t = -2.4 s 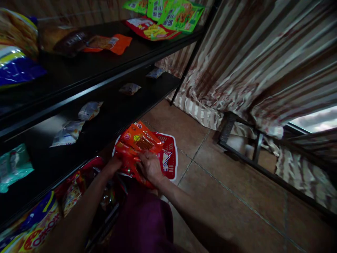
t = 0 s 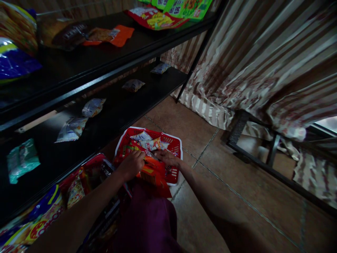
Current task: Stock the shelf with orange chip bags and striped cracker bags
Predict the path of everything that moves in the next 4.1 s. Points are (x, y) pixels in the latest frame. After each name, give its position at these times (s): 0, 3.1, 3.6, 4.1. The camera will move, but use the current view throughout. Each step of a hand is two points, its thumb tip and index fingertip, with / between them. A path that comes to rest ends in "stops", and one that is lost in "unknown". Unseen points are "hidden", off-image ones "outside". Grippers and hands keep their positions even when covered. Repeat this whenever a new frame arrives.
orange snack bags: (153, 174) (149, 136) (141, 142) (126, 167)
left hand: (142, 162)/(140, 164) (158, 155)/(152, 147) (137, 164)/(133, 156) (76, 248)/(78, 227)

